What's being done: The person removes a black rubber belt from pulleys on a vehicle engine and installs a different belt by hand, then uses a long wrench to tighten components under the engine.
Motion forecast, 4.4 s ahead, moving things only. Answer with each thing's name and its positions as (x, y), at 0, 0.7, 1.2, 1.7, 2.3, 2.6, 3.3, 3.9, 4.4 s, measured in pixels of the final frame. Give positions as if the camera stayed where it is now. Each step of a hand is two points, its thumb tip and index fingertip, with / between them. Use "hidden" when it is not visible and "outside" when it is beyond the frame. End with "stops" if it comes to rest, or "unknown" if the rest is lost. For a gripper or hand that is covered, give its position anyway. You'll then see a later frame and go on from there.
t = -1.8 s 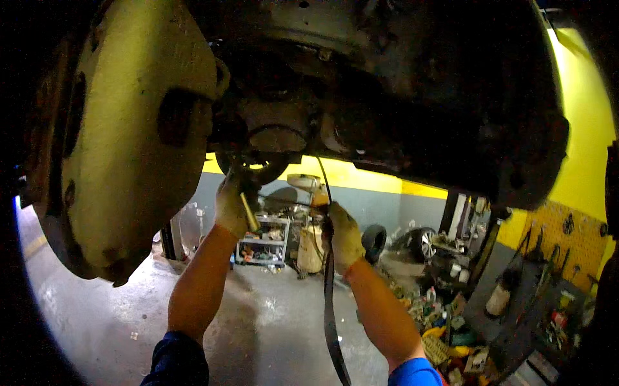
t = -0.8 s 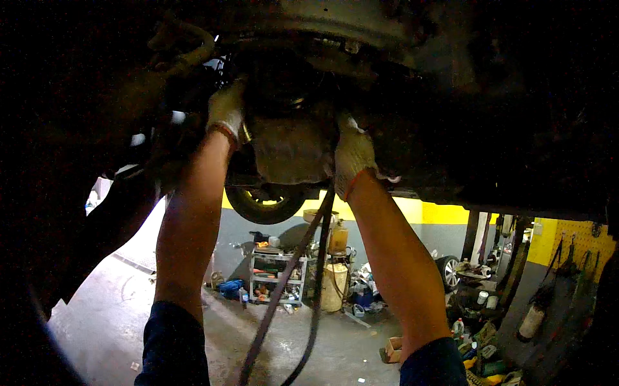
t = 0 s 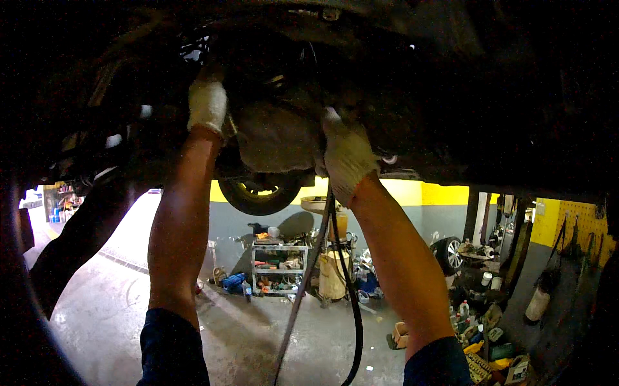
black rubber belt: (331, 212) (334, 207) (332, 210) (349, 206) (347, 206) (341, 202) (344, 216) (395, 267) (355, 226)
small metal flashlight: (231, 125) (220, 129) (217, 127) (228, 134) (231, 135) (229, 133) (236, 125) (275, 162) hidden
left hand: (223, 73)/(217, 70) (216, 77)/(222, 68) (216, 75)/(221, 70) (225, 78)/(232, 76) (227, 76)/(234, 71) (225, 74)/(233, 72) (235, 57)/(230, 52) (273, 88)/(266, 78) (347, 149)/(331, 116)
right hand: (327, 124)/(317, 121) (328, 126)/(319, 104) (314, 126)/(314, 116) (320, 133)/(307, 113) (313, 143)/(317, 110) (318, 131)/(319, 111) (313, 141)/(301, 120) (384, 167)/(392, 141) (419, 126)/(438, 108)

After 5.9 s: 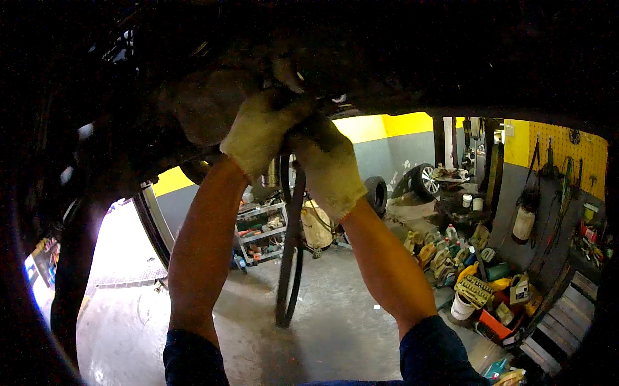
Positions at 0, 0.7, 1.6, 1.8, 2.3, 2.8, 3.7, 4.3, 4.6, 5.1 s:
black rubber belt: (296, 207) (283, 177) (201, 212) (185, 204) (172, 200) (177, 202) (280, 238) (203, 196) (216, 192) (151, 222)
left hand: (311, 102)/(303, 107) (300, 134)/(292, 130) (169, 229)/(145, 187) (158, 233)/(131, 190) (125, 237)/(106, 205) (136, 242)/(120, 207) (267, 193)/(253, 169) (122, 74)/(113, 68) (129, 69)/(125, 62) (122, 84)/(120, 71)
right hand: (298, 136)/(294, 128) (286, 168)/(287, 139) (163, 109)/(175, 104) (142, 85)/(154, 88) (130, 77)/(137, 74) (122, 83)/(141, 79) (126, 108)/(130, 116) (136, 110)/(136, 110) (136, 105)/(134, 106) (129, 113)/(126, 113)

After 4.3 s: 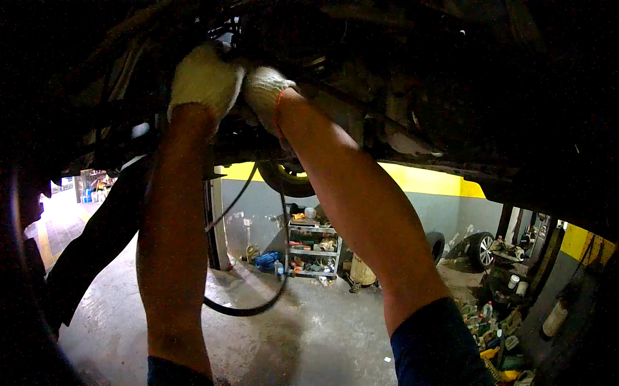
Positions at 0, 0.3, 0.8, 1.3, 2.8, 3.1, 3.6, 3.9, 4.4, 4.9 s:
black rubber belt: (284, 207) (298, 208) (222, 211) (208, 203) (221, 220) (223, 204) (311, 200) (319, 213) (339, 215) (345, 170)
small metal flashlight: hidden hidden hidden hidden (233, 193) (239, 211) (250, 239) (257, 249) (258, 250) (278, 263)
left hand: (235, 60)/(224, 50) (243, 58)/(238, 49) (231, 69)/(230, 56) (245, 83)/(241, 71) (317, 74)/(325, 60) (324, 74)/(327, 69) (340, 127)/(326, 118) (333, 146)/(320, 138) (352, 180)/(330, 155) (337, 174)/(329, 145)
right hand: (238, 100)/(238, 99) (240, 95)/(237, 95) (231, 100)/(227, 99) (233, 130)/(228, 127) (231, 176)/(229, 181) (228, 155)/(226, 153) (243, 221)/(239, 218) (247, 230)/(243, 237) (247, 237)/(246, 230) (279, 239)/(273, 228)

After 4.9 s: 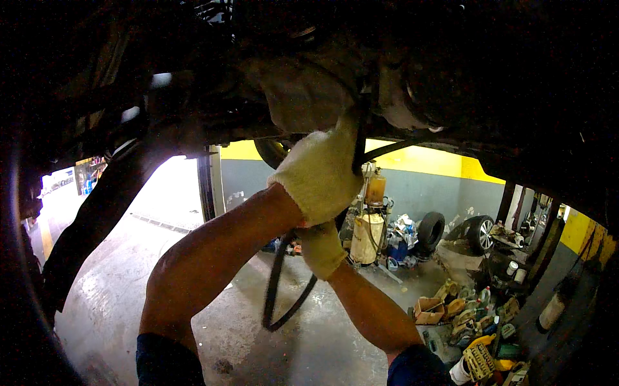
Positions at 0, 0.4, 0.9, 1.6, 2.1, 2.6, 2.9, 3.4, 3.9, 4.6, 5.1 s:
black rubber belt: (359, 159) (310, 246) (295, 241) (277, 244) (278, 252) (270, 258) (263, 262) (275, 253) (300, 205) (311, 195) (325, 169)
small metal flashlight: (291, 261) (315, 275) (355, 297) hidden hidden outside stops
left hand: (351, 166)/(342, 135) (349, 174)/(345, 142) (333, 173)/(334, 145) (313, 175)/(326, 150) (312, 186)/(319, 161) (310, 185)/(313, 163) (297, 191)/(305, 156) (306, 183)/(317, 155) (288, 166)/(290, 134) (247, 52)/(258, 21) (254, 42)/(256, 17)
right hand: (289, 231)/(282, 219) (322, 210)/(292, 194) (329, 300)/(341, 279) (259, 4)/outside outside (260, 16)/(264, 8) (276, 161)/(271, 122) (347, 153)/(350, 124) (332, 105)/(322, 87) (323, 108)/(323, 116) (326, 100)/(323, 106)

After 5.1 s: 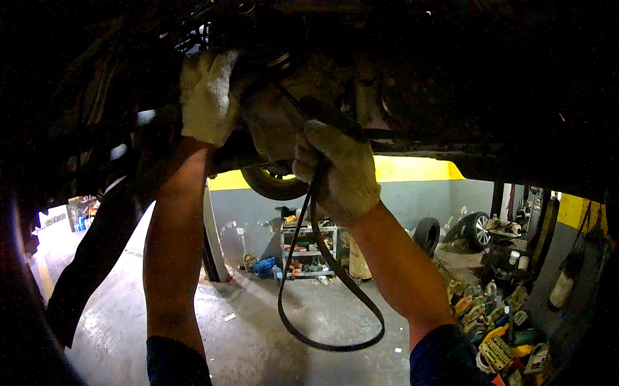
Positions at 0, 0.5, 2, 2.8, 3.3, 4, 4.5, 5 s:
black rubber belt: (314, 193) (330, 211) (327, 184) (368, 198) (360, 195) (352, 197) (334, 186) (255, 196)
left hand: (235, 76)/(236, 51) (291, 67)/(236, 45) (277, 60)/(225, 41) (277, 59)/(229, 48) (278, 63)/(227, 44) (278, 61)/(229, 44) (272, 64)/(221, 41) (276, 59)/(228, 45)
right hand: (308, 128)/(306, 134) (329, 161)/(326, 139) (356, 210)/(364, 189) (378, 234)/(363, 221) (387, 230)/(410, 198) (350, 247)/(383, 199) (303, 195)/(349, 151) (286, 127)/(318, 101)

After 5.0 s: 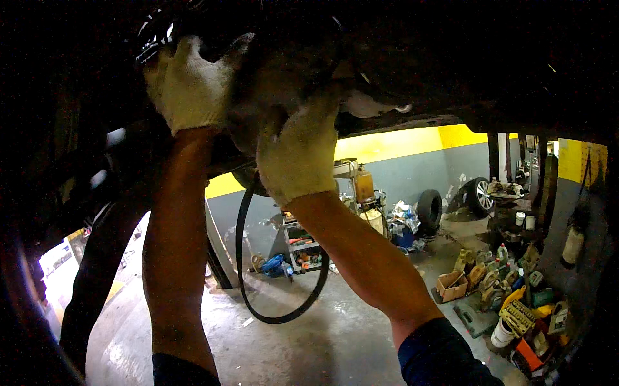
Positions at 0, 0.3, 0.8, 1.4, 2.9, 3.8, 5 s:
black rubber belt: (248, 198) (232, 186) (244, 175) (268, 172) (290, 175) (308, 219) (263, 187)
left hand: (247, 49)/(195, 44) (246, 46)/(192, 43) (246, 53)/(221, 35) (260, 23)/(267, 1) (253, 30)/(243, 30) (261, 32)/(251, 35) (261, 32)/(253, 31)
right hand: (268, 118)/(299, 84) (258, 84)/(285, 51) (271, 49)/(277, 27) (274, 52)/(278, 26) (282, 85)/(284, 60) (299, 93)/(304, 56) (269, 87)/(272, 70)

